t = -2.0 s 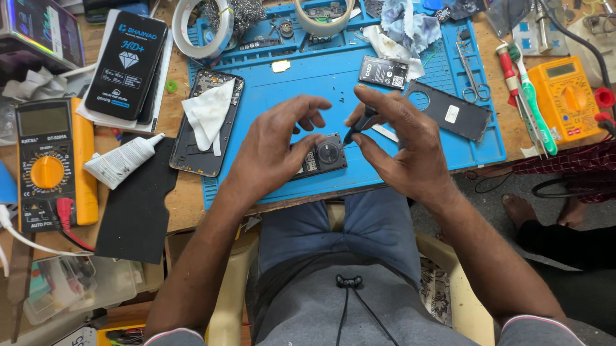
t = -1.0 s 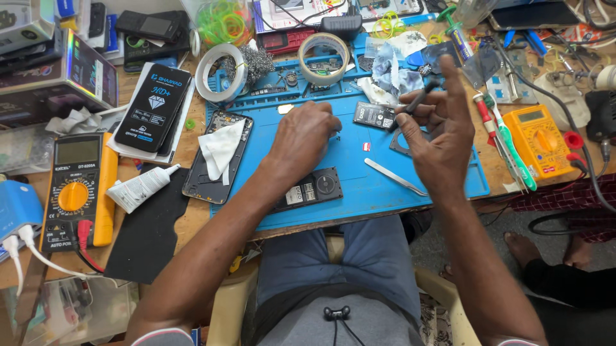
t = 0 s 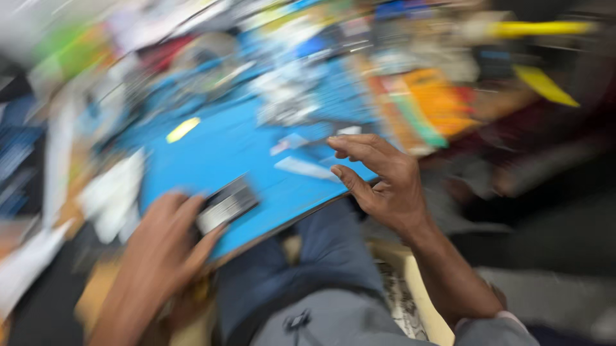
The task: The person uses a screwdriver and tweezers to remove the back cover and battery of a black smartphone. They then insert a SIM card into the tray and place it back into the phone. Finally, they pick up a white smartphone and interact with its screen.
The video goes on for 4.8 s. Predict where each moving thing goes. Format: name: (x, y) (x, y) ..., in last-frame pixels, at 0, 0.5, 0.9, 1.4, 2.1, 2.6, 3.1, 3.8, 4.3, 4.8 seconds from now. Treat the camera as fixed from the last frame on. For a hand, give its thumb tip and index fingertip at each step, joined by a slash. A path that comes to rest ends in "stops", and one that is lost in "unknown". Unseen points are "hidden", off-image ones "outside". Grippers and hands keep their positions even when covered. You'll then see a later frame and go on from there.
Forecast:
black and silver precision screwdriver: (304, 145) (318, 154) stops
black phone back cover with round hole: (349, 136) (349, 136) (349, 136) hidden hidden hidden hidden (352, 126) (358, 143) (348, 156)
rose-gold smartphone with white front: hidden hidden hidden (505, 124) (342, 127) (336, 131) (321, 133) (105, 137) (110, 136) (187, 142)
left hand: (217, 234)/(200, 201) (248, 231)/(231, 203) (265, 228)/(256, 198) (369, 181)/(371, 125) (343, 163)/(337, 132) (345, 169)/(335, 134) (304, 150)/(300, 129) outside/(61, 82) (41, 135)/(86, 98) (138, 126)/(162, 101)
right hand: (341, 167)/(341, 139) outside outside (572, 99)/(562, 83) (342, 145)/(354, 94) (337, 144)/(338, 100) (334, 150)/(342, 131) (352, 132)/(348, 115) (373, 159)/(366, 125) (323, 83)/(321, 71)

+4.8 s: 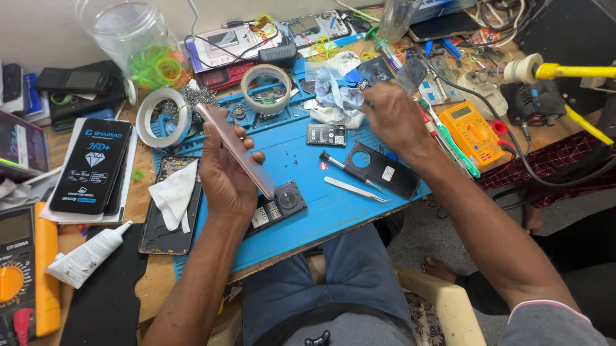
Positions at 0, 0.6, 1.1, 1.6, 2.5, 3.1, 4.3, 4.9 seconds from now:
rose-gold smartphone with white front: (237, 151) (258, 158) (260, 165) (265, 168) (266, 166) (267, 162) (298, 157) (293, 160)
left hand: (201, 132)/(220, 114) (226, 132)/(237, 118) (230, 137)/(237, 125) (242, 138)/(241, 127) (252, 140)/(242, 126) (250, 136)/(243, 119) (297, 128)/(289, 110) (289, 127)/(281, 117)
right hand: (359, 110)/(358, 100) (347, 139)/(356, 134) (356, 130)/(363, 130) (336, 124)/(334, 114) (278, 135)/(277, 124) (361, 109)/(361, 101) (325, 125)/(320, 114) (345, 129)/(331, 115)

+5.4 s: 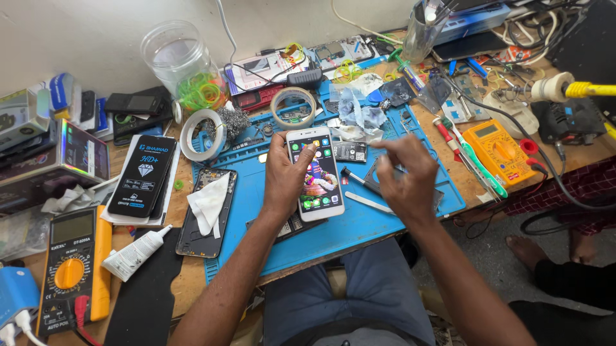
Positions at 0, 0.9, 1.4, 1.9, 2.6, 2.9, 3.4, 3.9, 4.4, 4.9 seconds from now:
rose-gold smartphone with white front: (316, 174) (325, 183) (328, 187) (329, 187) (317, 179) (316, 177) (315, 176) (316, 169) stops
left hand: (313, 147)/(304, 139) (325, 153)/(312, 147) (329, 157)/(316, 148) (326, 154)/(313, 146) (308, 148)/(296, 140) (270, 144)/(298, 136) (279, 145)/(315, 139) (277, 145)/(327, 144) (278, 149)/(320, 142) (277, 150)/(319, 142)
right hand: (382, 157)/(371, 143) (387, 190)/(382, 181) (359, 152)/(357, 145) (393, 141)/(364, 143) (338, 221)/(348, 182) (331, 223)/(344, 180) (331, 221)/(343, 178) (374, 155)/(363, 123) (369, 241)/(341, 202) (362, 236)/(339, 204)

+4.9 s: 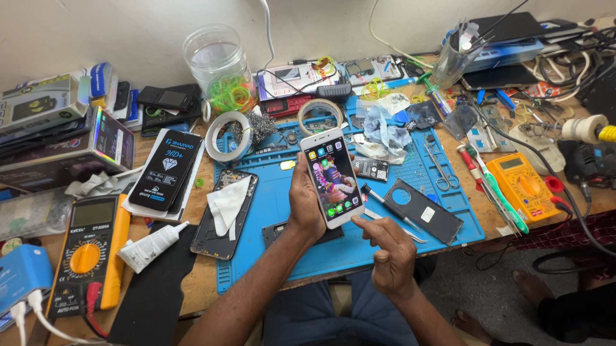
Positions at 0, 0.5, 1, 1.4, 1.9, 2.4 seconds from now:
left hand: (298, 154)/(341, 150) (298, 150)/(342, 144) (305, 153)/(346, 152) (308, 155)/(342, 151) (297, 148)/(346, 148) (311, 149)/(342, 146)
right hand: (379, 251)/(356, 215) (391, 175)/(402, 141) (381, 177)/(393, 140) (375, 180)/(390, 142) (373, 189)/(388, 148) (365, 192)/(385, 145)

